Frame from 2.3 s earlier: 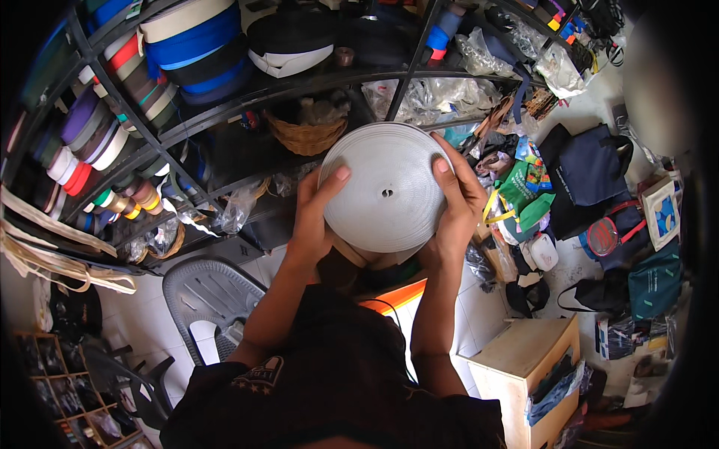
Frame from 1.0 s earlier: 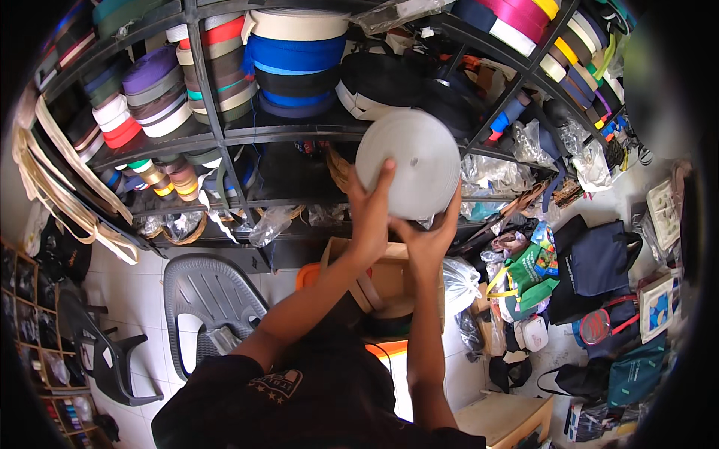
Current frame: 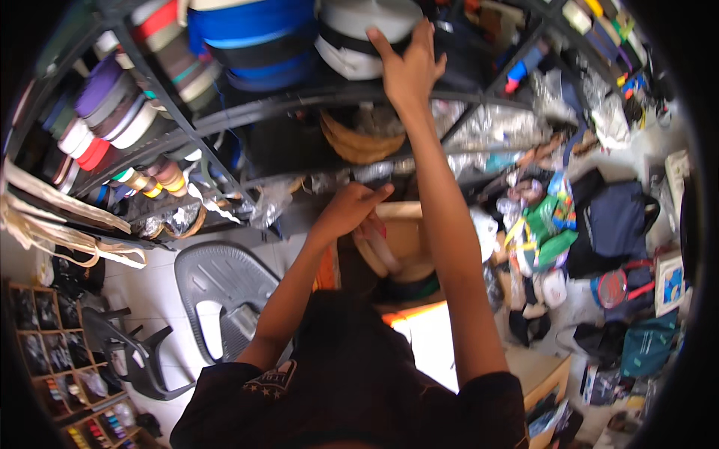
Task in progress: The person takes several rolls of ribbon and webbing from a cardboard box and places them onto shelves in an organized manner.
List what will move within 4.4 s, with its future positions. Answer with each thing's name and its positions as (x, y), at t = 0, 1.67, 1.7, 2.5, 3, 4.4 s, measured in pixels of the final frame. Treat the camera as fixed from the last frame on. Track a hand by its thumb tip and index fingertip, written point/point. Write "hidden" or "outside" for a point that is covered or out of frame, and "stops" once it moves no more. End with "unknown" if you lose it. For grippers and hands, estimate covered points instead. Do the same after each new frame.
tan webbing roll: (415, 267) (415, 267) (415, 267) (402, 273) (415, 255) (421, 282)
left hand: (386, 184)/(373, 215) (290, 265)/(290, 278) (287, 268)/(287, 280) (259, 312)/(263, 324) (270, 297)/(274, 308) (401, 275)/(398, 241)
right hand: (361, 27)/(415, 13) (433, 249)/(432, 252) (429, 254)/(428, 257) (423, 265)/(427, 267) (417, 262)/(426, 261) (478, 230)/(476, 219)

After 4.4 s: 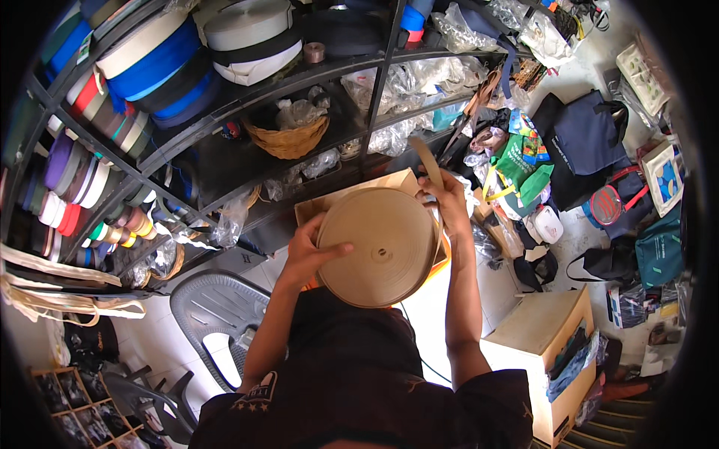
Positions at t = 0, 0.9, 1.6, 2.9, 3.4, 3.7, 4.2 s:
tan webbing roll: (379, 248) (375, 254) (365, 256) (352, 198) (334, 193) (320, 204) (334, 211)
left hand: (351, 246)/(343, 215) (345, 251)/(339, 221) (339, 243)/(316, 198) (305, 211)/(278, 196) (278, 222)/(244, 204) (266, 230)/(229, 210) (285, 232)/(247, 208)
right hand: (423, 181)/(421, 172) (369, 168)/(366, 172) (349, 199)/(350, 187) (428, 192)/(417, 179) (439, 178)/(426, 162) (415, 183)/(416, 161) (411, 183)/(405, 160)

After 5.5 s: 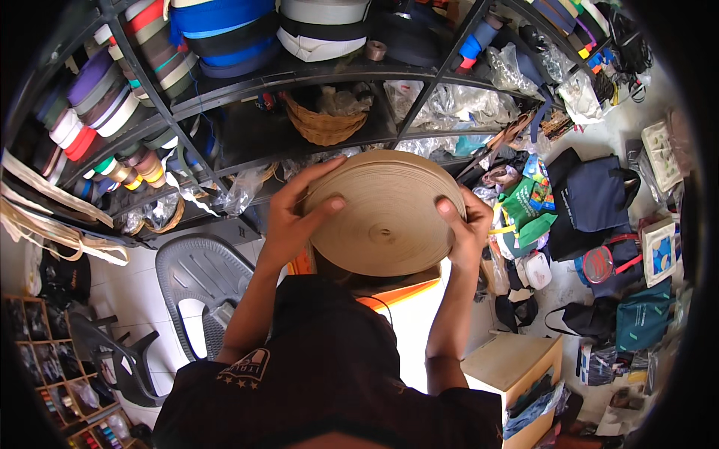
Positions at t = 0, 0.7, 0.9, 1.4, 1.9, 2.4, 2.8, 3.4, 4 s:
tan webbing roll: (384, 214) (417, 79) (409, 30) (409, 17) (402, 22) (408, 28) (412, 25) (410, 28) hidden
left hand: (346, 206)/(336, 163) (368, 28)/(361, 22) outside outside outside (398, 9)/(379, 5) (395, 24)/(371, 6) (365, 39)/(361, 19) (411, 75)/(412, 58)
right hand: (438, 203)/(438, 195) (451, 152)/(471, 135) (437, 92)/(448, 85) (434, 55)/(438, 57) (426, 38)/(441, 45) (411, 24)/(442, 47) (416, 24)/(446, 45) (416, 39)/(435, 50) (416, 232)/(413, 233)

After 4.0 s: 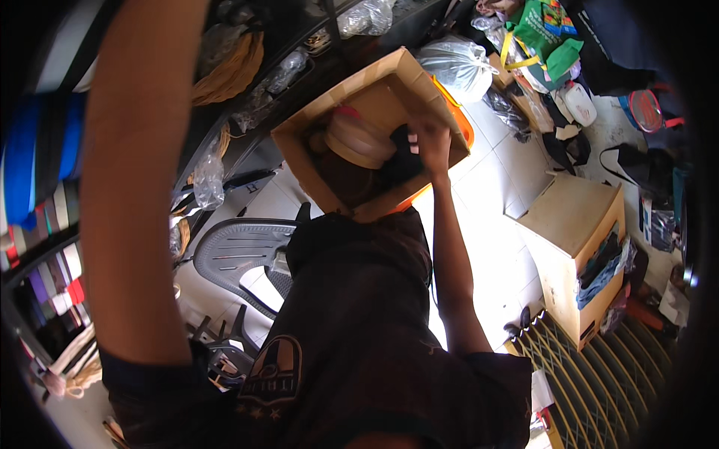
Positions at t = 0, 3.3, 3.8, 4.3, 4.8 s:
green webbing roll: (404, 152) (417, 139) (459, 133) (393, 206) (377, 179)
right hand: (416, 121)/(414, 121) (424, 138)/(433, 147) (476, 151)/(481, 148) (441, 194)/(449, 165) (493, 156)/(482, 125)

